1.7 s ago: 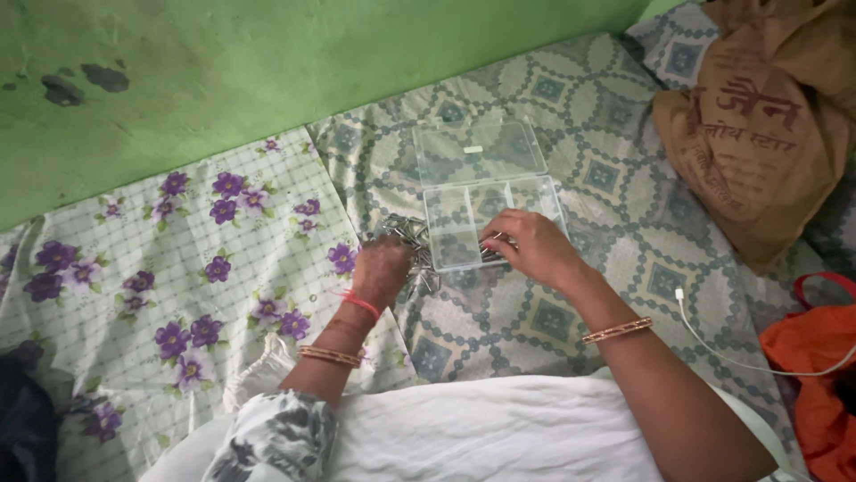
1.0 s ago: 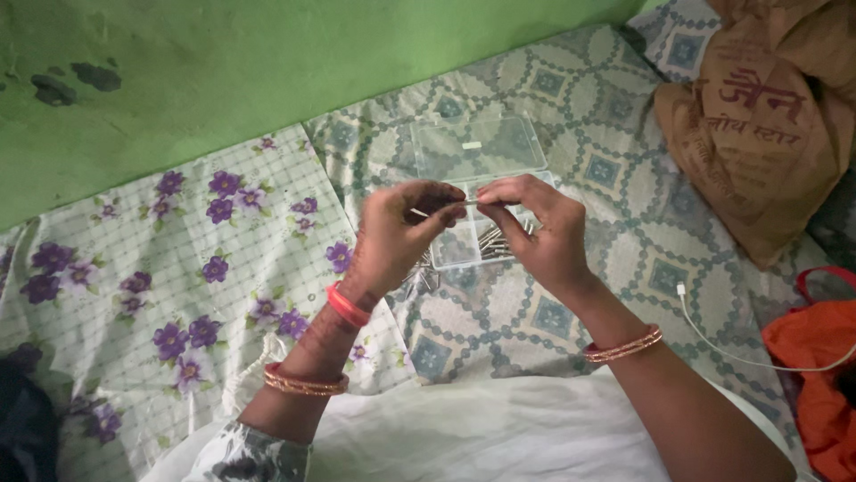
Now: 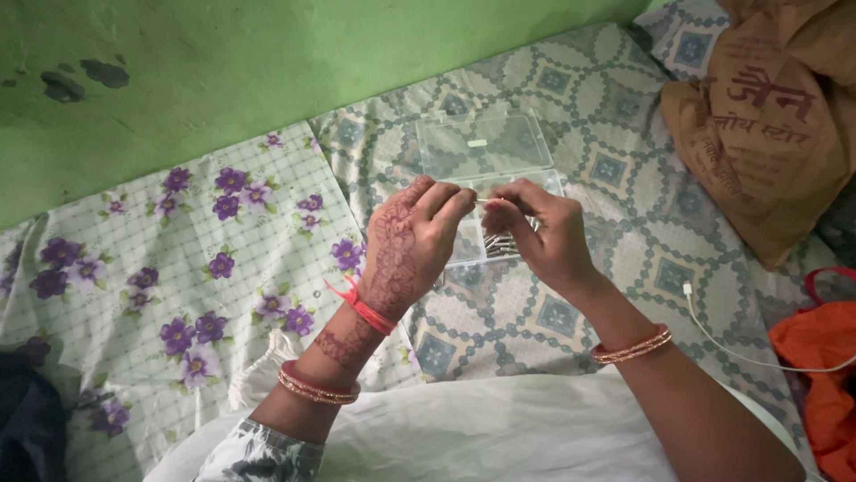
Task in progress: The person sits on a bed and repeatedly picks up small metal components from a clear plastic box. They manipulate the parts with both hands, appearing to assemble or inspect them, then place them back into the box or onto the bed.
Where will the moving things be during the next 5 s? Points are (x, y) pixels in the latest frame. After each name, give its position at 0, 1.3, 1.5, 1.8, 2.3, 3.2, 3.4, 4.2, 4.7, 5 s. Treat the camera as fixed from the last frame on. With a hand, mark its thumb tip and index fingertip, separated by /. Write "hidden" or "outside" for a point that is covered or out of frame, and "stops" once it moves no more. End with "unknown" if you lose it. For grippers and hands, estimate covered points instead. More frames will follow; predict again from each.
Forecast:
small silver screw: (481, 201) (483, 200) (510, 193) (516, 237) hidden hidden hidden hidden hidden hidden
right hand: (491, 204)/(489, 201) (497, 201)/(489, 195) (516, 191)/(509, 188) (519, 245)/(516, 236) (519, 244)/(508, 241) (506, 199)/(505, 197) (484, 228)/(480, 195) (490, 208)/(486, 203) (488, 204)/(478, 194) (487, 207)/(482, 206)

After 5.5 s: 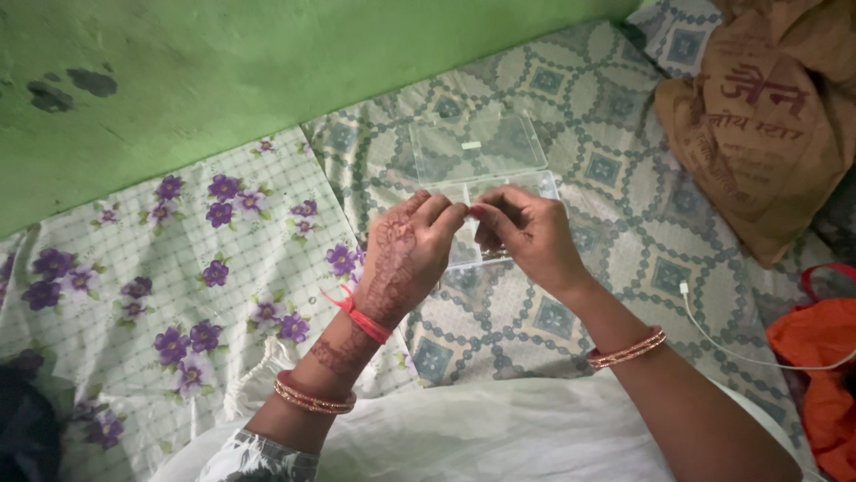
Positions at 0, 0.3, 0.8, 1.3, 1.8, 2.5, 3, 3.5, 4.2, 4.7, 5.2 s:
long silver screw: (469, 212) (469, 209) (468, 210) (466, 166) (472, 178) (468, 179) (480, 173) (517, 221) (528, 222) hidden hidden
left hand: (443, 229)/(460, 211) (441, 224)/(458, 207) (452, 214)/(457, 209) (464, 171)/(452, 167) (456, 191)/(463, 177) (462, 194)/(457, 183) (452, 201)/(443, 186) (438, 288)/(442, 284) (403, 268)/(407, 259) (371, 245)/(371, 243) (387, 259)/(376, 248)
right hand: (479, 212)/(475, 212) (479, 210)/(475, 201) (471, 217)/(475, 204) (482, 175)/(478, 160) (480, 184)/(485, 173) (480, 187)/(481, 177) (497, 179)/(498, 166) (517, 226)/(518, 221) (529, 224)/(527, 216) (522, 228)/(513, 226) (517, 233)/(512, 230)

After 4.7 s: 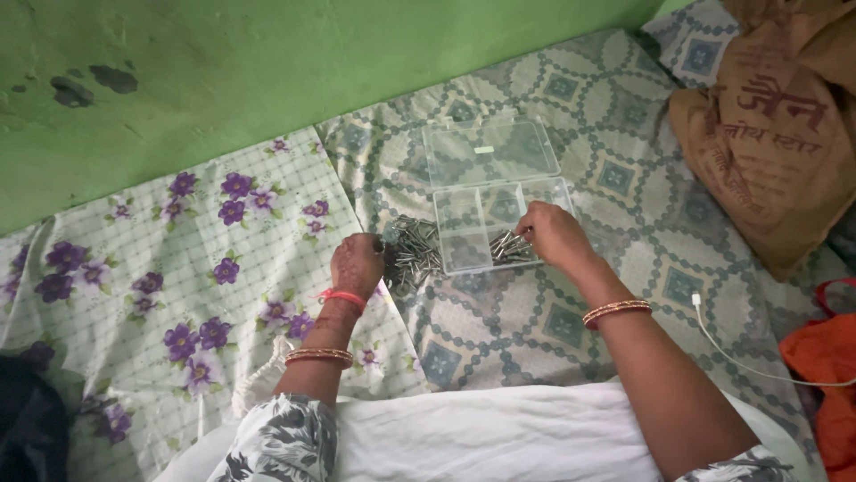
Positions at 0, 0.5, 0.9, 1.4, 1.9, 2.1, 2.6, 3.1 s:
left hand: (380, 250)/(380, 247) (396, 264)/(385, 253) (391, 262)/(386, 255) (392, 257)/(389, 250) (394, 270)/(386, 252) (399, 267)/(395, 240) (393, 264)/(391, 250) (391, 261)/(382, 246)
right hand: (530, 235)/(520, 233) (525, 239)/(519, 236) (571, 221)/(569, 212) (528, 231)/(524, 226) (522, 228)/(520, 223) (510, 221)/(510, 213) (498, 226)/(500, 213) (501, 223)/(501, 212)

